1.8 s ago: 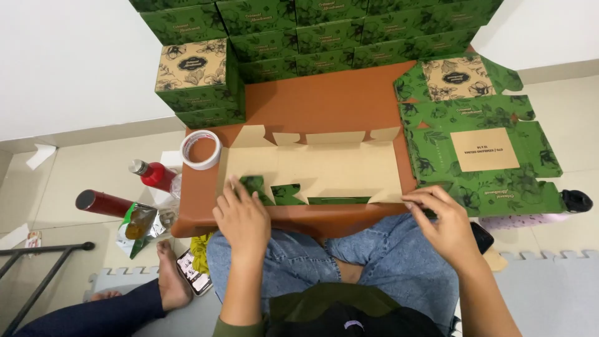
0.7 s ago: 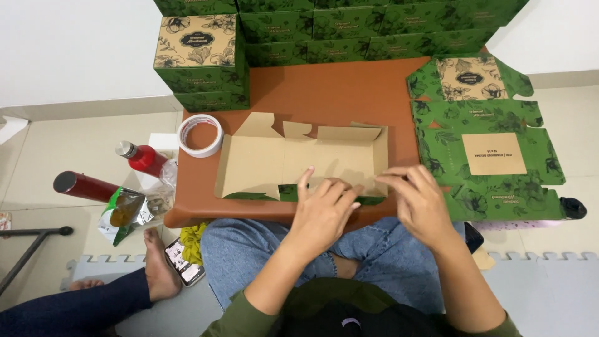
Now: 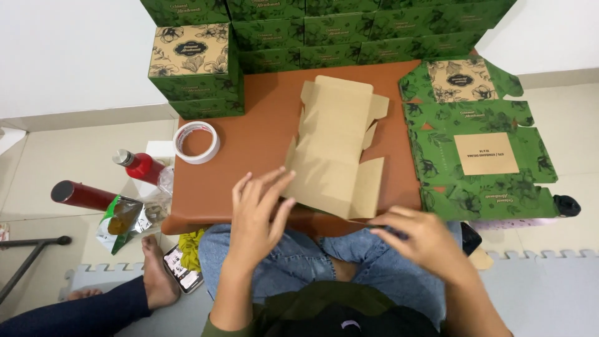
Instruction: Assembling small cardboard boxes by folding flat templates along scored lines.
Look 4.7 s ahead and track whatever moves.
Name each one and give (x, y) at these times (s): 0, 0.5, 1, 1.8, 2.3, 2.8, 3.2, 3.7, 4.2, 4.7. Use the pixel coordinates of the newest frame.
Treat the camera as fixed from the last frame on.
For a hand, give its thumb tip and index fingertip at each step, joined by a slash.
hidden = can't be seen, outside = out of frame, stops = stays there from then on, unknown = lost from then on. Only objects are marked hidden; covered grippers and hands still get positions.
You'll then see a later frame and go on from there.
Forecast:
green and tan floral cardboard box: (335, 150) (314, 155) (316, 153) (324, 151) (317, 152) (314, 148) (316, 143) (320, 144) stops
left hand: (293, 201)/(291, 174) (290, 232)/(284, 227) (292, 204)/(288, 210) (294, 200)/(291, 198) (297, 200)/(293, 203) (302, 204)/(295, 205) (286, 210)/(281, 185) (306, 184)/(313, 173) (304, 178)/(311, 182) (305, 178)/(311, 184)
right hand: (375, 234)/(373, 224) (325, 196)/(323, 193) (320, 193)/(315, 195) (361, 181)/(359, 153) (338, 182)/(334, 185) (311, 189)/(310, 193) (352, 166)/(340, 162) (343, 194)/(338, 189) (344, 193)/(336, 191) (340, 199)/(331, 196)

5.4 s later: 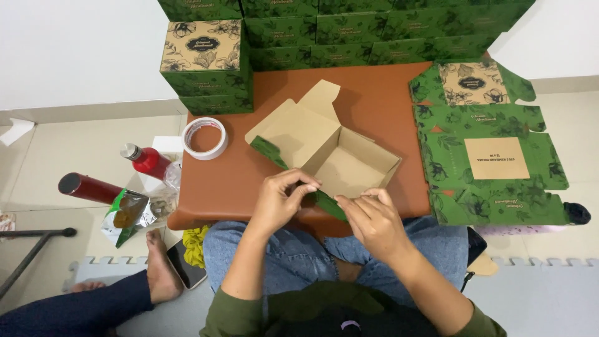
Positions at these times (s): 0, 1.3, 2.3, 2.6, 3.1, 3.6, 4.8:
green and tan floral cardboard box: (329, 150) (333, 152) (327, 168) (325, 169) (326, 167) (326, 167) (223, 37)
left hand: (316, 185)/(316, 186) (302, 200)/(301, 198) (283, 163)/(283, 141) (285, 177)/(284, 146) (293, 210)/(288, 170) (299, 195)/(299, 188) (173, 73)/(148, 41)
right hand: (345, 202)/(336, 197) (340, 204)/(336, 198) (378, 153)/(369, 126) (372, 173)/(362, 144) (387, 183)/(375, 164) (368, 189)/(363, 186) (260, 78)/(247, 53)

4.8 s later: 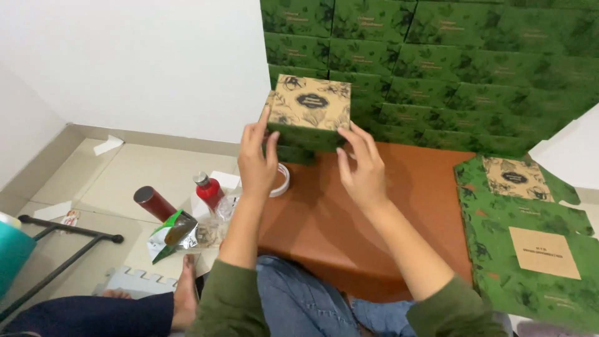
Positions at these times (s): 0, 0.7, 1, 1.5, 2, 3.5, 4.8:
green and tan floral cardboard box: (310, 110) (292, 92) (292, 99) stops
green and tan floral cardboard box template: (533, 234) (533, 234) (533, 234) (533, 234) (533, 234) (554, 249) (408, 239)
left hand: (276, 132)/(268, 108) (267, 100)/(253, 79) (266, 115)/(239, 94) (386, 246)/(391, 223) (399, 241)/(402, 220) (500, 300)/(497, 253) (361, 301)/(370, 290)
right hand: (342, 149)/(340, 129) (308, 128)/(315, 87) (315, 141)/(337, 96) (394, 254)/(396, 231) (410, 273)/(419, 249) (530, 318)/(535, 302) (439, 323)/(465, 292)

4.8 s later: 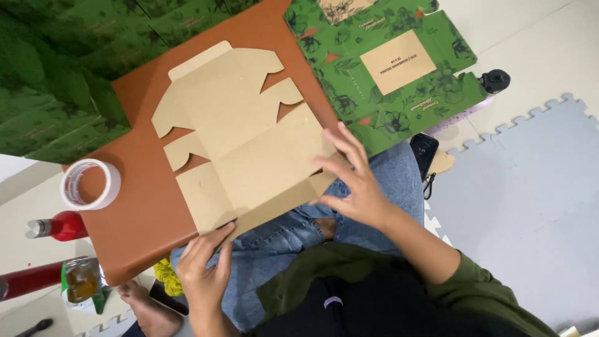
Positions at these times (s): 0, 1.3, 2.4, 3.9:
green and tan floral cardboard box template: (245, 145) (245, 129) (250, 128) (250, 134)
left hand: (230, 242)/(229, 228) (197, 199)/(190, 196) (246, 244)/(194, 204) (173, 191)/(162, 185)
right hand: (309, 204)/(310, 163) (259, 202)/(257, 164) (306, 188)/(291, 151) (248, 172)/(243, 136)

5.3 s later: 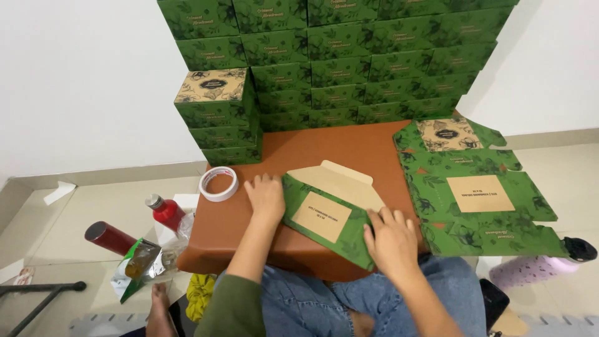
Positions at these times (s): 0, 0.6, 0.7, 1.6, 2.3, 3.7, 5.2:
green and tan floral cardboard box template: (332, 212) (331, 214) (331, 211) (329, 214) (332, 214) (310, 215) (320, 214)
left hand: (275, 190)/(275, 183) (315, 200)/(308, 173) (330, 218)/(322, 194) (332, 220)/(328, 198) (332, 221)/(328, 200) (296, 231)/(277, 200) (287, 226)/(292, 206)
right hand: (366, 228)/(370, 213) (345, 253)/(382, 222) (346, 253)/(376, 218) (357, 252)/(367, 231) (352, 206)/(361, 190) (326, 223)/(326, 201) (316, 180)/(321, 160)

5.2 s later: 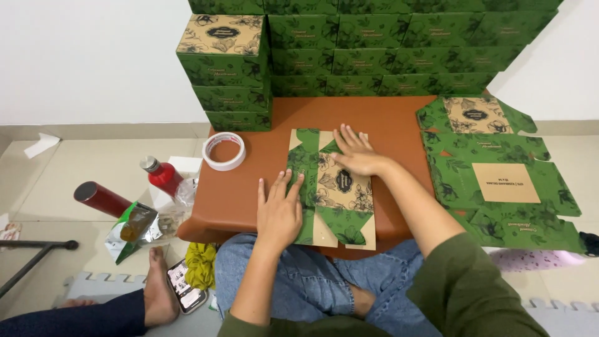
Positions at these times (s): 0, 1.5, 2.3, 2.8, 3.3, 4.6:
green and tan floral cardboard box template: (331, 187) (339, 145) (348, 158) (347, 160) (349, 158) (343, 159)
left hand: (296, 198)/(302, 177) (335, 195)/(338, 186) (347, 222)/(351, 214) (354, 228)/(351, 217) (368, 205)/(355, 182) (371, 205)/(359, 176)
right hand: (329, 151)/(334, 129) (384, 190)/(375, 185) (377, 224)/(364, 207) (377, 234)/(364, 210) (377, 215)/(398, 195) (378, 172)/(365, 154)

